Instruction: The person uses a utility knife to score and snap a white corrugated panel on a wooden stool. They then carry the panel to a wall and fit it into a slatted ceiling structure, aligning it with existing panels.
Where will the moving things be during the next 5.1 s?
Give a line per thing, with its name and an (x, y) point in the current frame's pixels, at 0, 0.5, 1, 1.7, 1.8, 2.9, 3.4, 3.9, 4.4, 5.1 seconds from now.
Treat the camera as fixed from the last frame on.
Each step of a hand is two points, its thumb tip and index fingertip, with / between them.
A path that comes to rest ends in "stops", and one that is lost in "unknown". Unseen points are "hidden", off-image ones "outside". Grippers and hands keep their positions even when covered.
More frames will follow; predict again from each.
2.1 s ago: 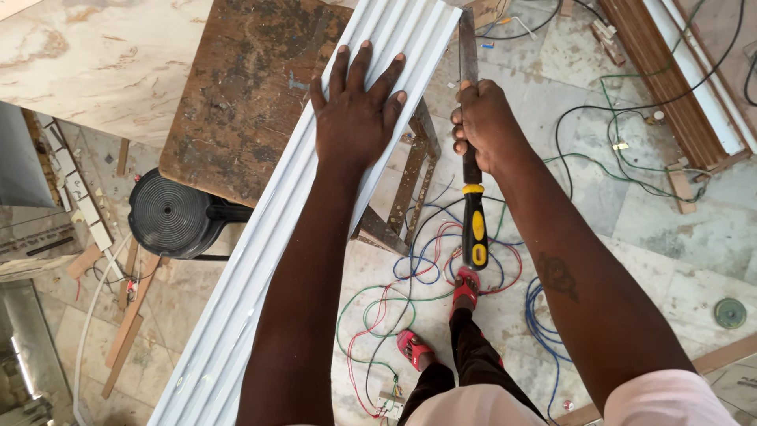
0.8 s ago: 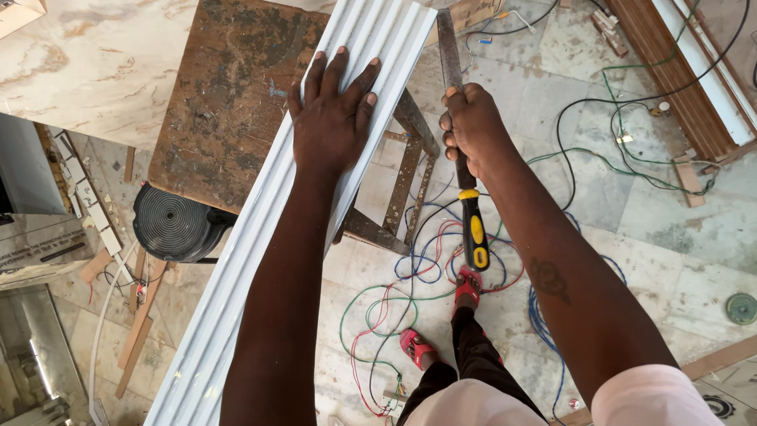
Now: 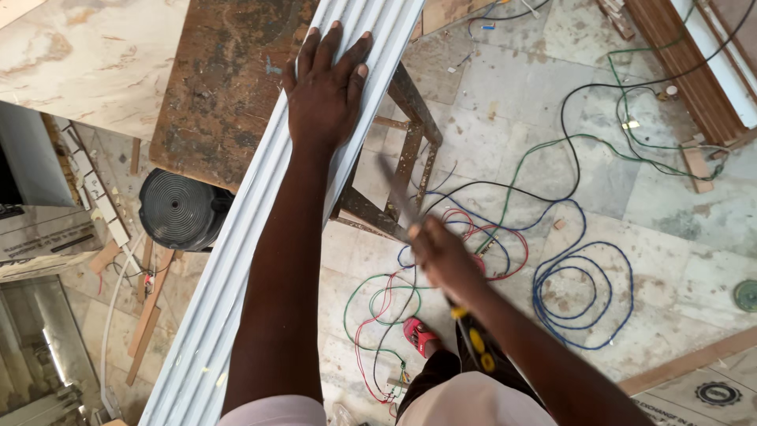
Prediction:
white corrugated panel: (272, 195) (268, 198) (269, 198) (266, 205) (261, 233) (232, 276) (198, 239) (180, 232) (202, 231) (187, 229)
metal file with black and yellow handle: (438, 266) (433, 196) (410, 314) (460, 254) (449, 240) (424, 159) (394, 110) (325, 190) (336, 203) (345, 165)
left hand: (363, 68)/(366, 40) (361, 68)/(363, 38) (362, 67)/(364, 39) (356, 259)/(319, 167) (358, 255)/(321, 165) (277, 251)/(269, 210) (234, 185)/(219, 164) (223, 172)/(211, 153) (235, 175)/(232, 167) (231, 176)/(225, 160)
right hand: (412, 234)/(412, 239) (414, 157)/(416, 170) (388, 305)/(397, 309) (422, 225)/(429, 221) (414, 215)/(420, 208) (384, 127)/(397, 134) (343, 57)/(361, 68) (285, 170)/(310, 158) (305, 170)/(322, 166) (324, 138)/(341, 127)

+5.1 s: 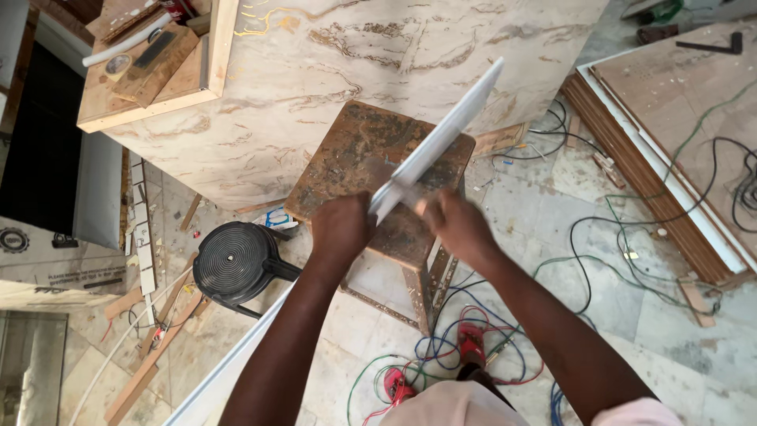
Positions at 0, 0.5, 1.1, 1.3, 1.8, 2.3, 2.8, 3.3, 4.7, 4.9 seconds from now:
white corrugated panel: (331, 251) (349, 242) (349, 244) (351, 242) (351, 235) (344, 234) (349, 221) (348, 213) (338, 233) (339, 226)
metal file with black and yellow handle: (444, 225) (471, 205) (459, 214) (464, 230) (476, 176) (502, 148) (506, 148) (480, 144) (464, 140) (432, 198)
left hand: (372, 218)/(370, 207) (380, 223)/(374, 215) (377, 218)/(375, 219) (376, 216)/(377, 216) (374, 216)/(371, 211) (374, 216)/(368, 208) (371, 209)/(362, 197) (367, 203)/(354, 194) (353, 201)/(339, 186) (358, 196)/(343, 175)
right hand: (435, 204)/(444, 200) (450, 185)/(455, 159) (443, 192)/(442, 162) (443, 212)/(441, 189) (458, 161)/(456, 140) (484, 120)/(483, 107) (496, 113)/(491, 121) (467, 130)/(468, 109) (451, 124)/(451, 110) (413, 194)/(404, 168)

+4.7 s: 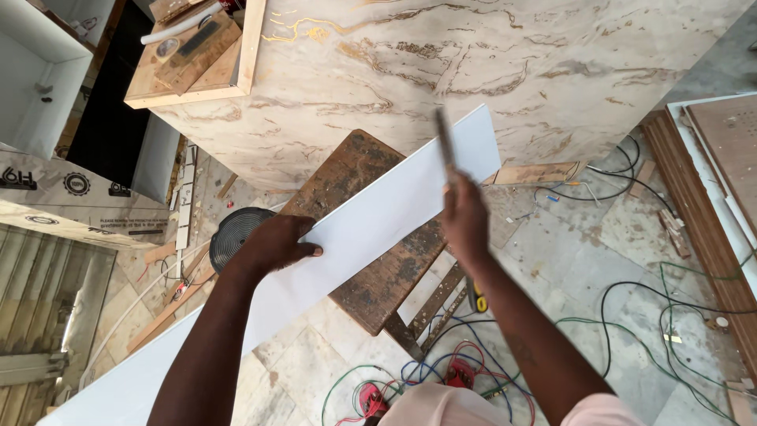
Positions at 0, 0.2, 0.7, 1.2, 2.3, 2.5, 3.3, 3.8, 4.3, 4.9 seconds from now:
white corrugated panel: (296, 284) (297, 278) (301, 271) (301, 275) (310, 294) (315, 293) (319, 292) (328, 290) (338, 290) (343, 283)
metal file with black and yellow handle: (459, 211) (406, 266) (407, 260) (427, 240) (451, 248) (475, 213) (458, 230) (504, 203) (546, 179) (506, 221)
left hand: (318, 254)/(313, 232) (324, 251)/(318, 222) (323, 250)/(324, 223) (324, 252)/(319, 231) (417, 220)/(391, 196) (418, 220)/(395, 192) (420, 222)/(396, 192) (421, 225)/(397, 208) (424, 224)/(401, 208) (426, 225)/(403, 207)
right hand: (447, 189)/(451, 174) (388, 256)/(382, 229) (394, 256)/(387, 230) (416, 232)/(413, 207) (436, 237)/(438, 217) (465, 193)/(468, 177) (445, 220)/(446, 198) (496, 176)/(499, 166) (536, 132)/(546, 123) (495, 209)/(495, 189)

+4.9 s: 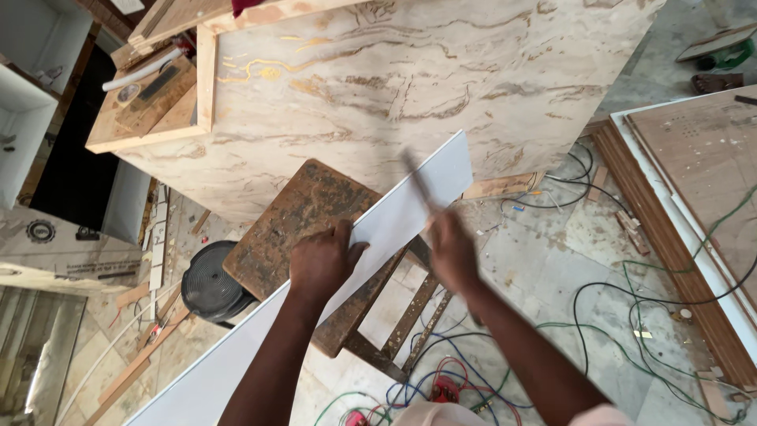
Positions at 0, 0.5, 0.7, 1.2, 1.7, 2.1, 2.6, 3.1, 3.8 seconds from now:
white corrugated panel: (290, 310) (287, 312) (290, 307) (300, 306) (312, 308) (315, 306) (317, 304) (315, 310) (327, 286)
metal file with black and yellow handle: (444, 237) (457, 191) (411, 257) (424, 258) (432, 263) (491, 223) (521, 202) (528, 215) (492, 242)
left hand: (368, 247)/(346, 232) (366, 247)/(345, 234) (367, 246)/(344, 230) (371, 246)/(348, 241) (376, 252)/(355, 245) (377, 253)/(359, 249) (379, 254)/(359, 251) (379, 255)/(361, 248) (399, 240)/(395, 232)
right hand: (432, 227)/(431, 208) (449, 170)/(455, 160) (397, 241)/(397, 224) (413, 256)/(406, 233) (424, 263)/(421, 240) (468, 185)/(471, 179) (503, 159)/(508, 146) (506, 180)/(511, 164) (447, 224)/(456, 188)

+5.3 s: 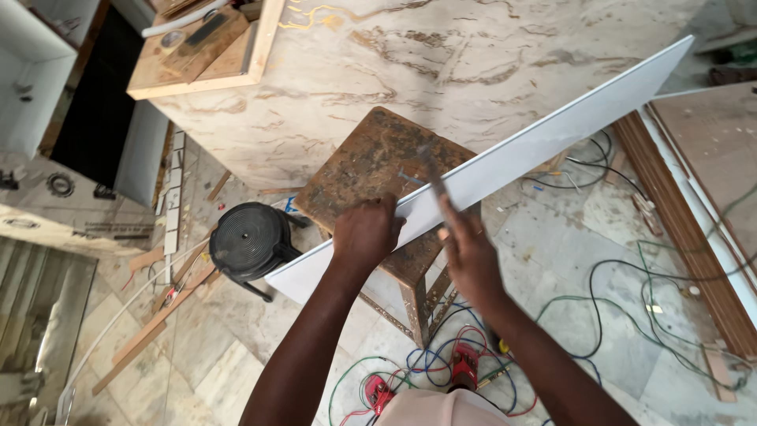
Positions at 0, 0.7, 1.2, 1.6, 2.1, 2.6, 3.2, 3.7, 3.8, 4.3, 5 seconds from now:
metal file with black and yellow handle: (465, 248) (452, 250) (454, 259) (513, 213) (529, 214) (528, 219) (485, 260) (474, 257) (459, 259) (475, 255) (505, 205)
right hand: (442, 231)/(447, 197) (433, 239)/(439, 197) (442, 256)/(446, 216) (499, 187)/(515, 153) (519, 191)/(530, 158) (512, 194)/(522, 161) (475, 236)/(481, 216) (465, 245)/(470, 208) (447, 258)/(452, 224) (463, 237)/(465, 220) (499, 187)/(516, 153)

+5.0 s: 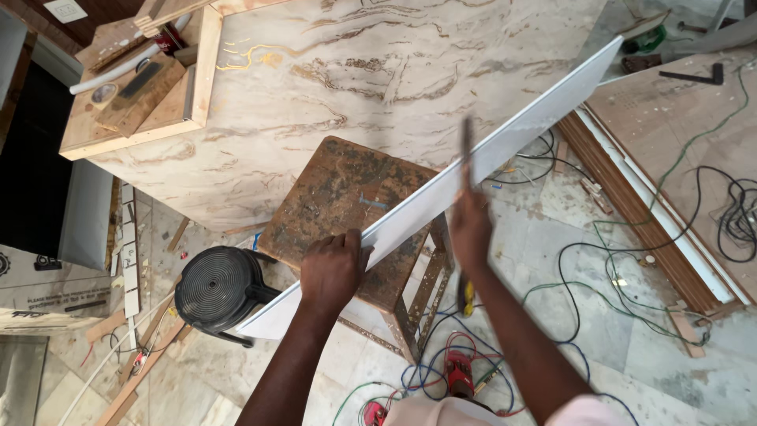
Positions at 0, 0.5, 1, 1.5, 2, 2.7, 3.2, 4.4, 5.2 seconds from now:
white corrugated panel: (440, 193) (441, 188) (439, 189) (444, 188) (444, 191) (448, 190) (445, 198) (432, 200) (391, 197)
metal file with black and yellow handle: (467, 217) (456, 229) (445, 234) (455, 239) (459, 273) (490, 242) (449, 221) (428, 226) (392, 243)
left hand: (372, 247)/(354, 245) (370, 245)/(353, 241) (371, 244)/(352, 236) (370, 244)/(353, 238) (373, 245)/(355, 243) (374, 246)/(357, 241) (375, 249)/(357, 247) (292, 321)/(287, 306) (299, 342)/(292, 323)
right hand: (458, 199)/(468, 166) (444, 217)/(453, 187) (441, 222)/(450, 193) (448, 222)/(456, 194) (443, 248)/(444, 225) (471, 232)/(473, 199) (428, 211)/(425, 179) (402, 209)/(393, 182) (375, 221)/(372, 192)

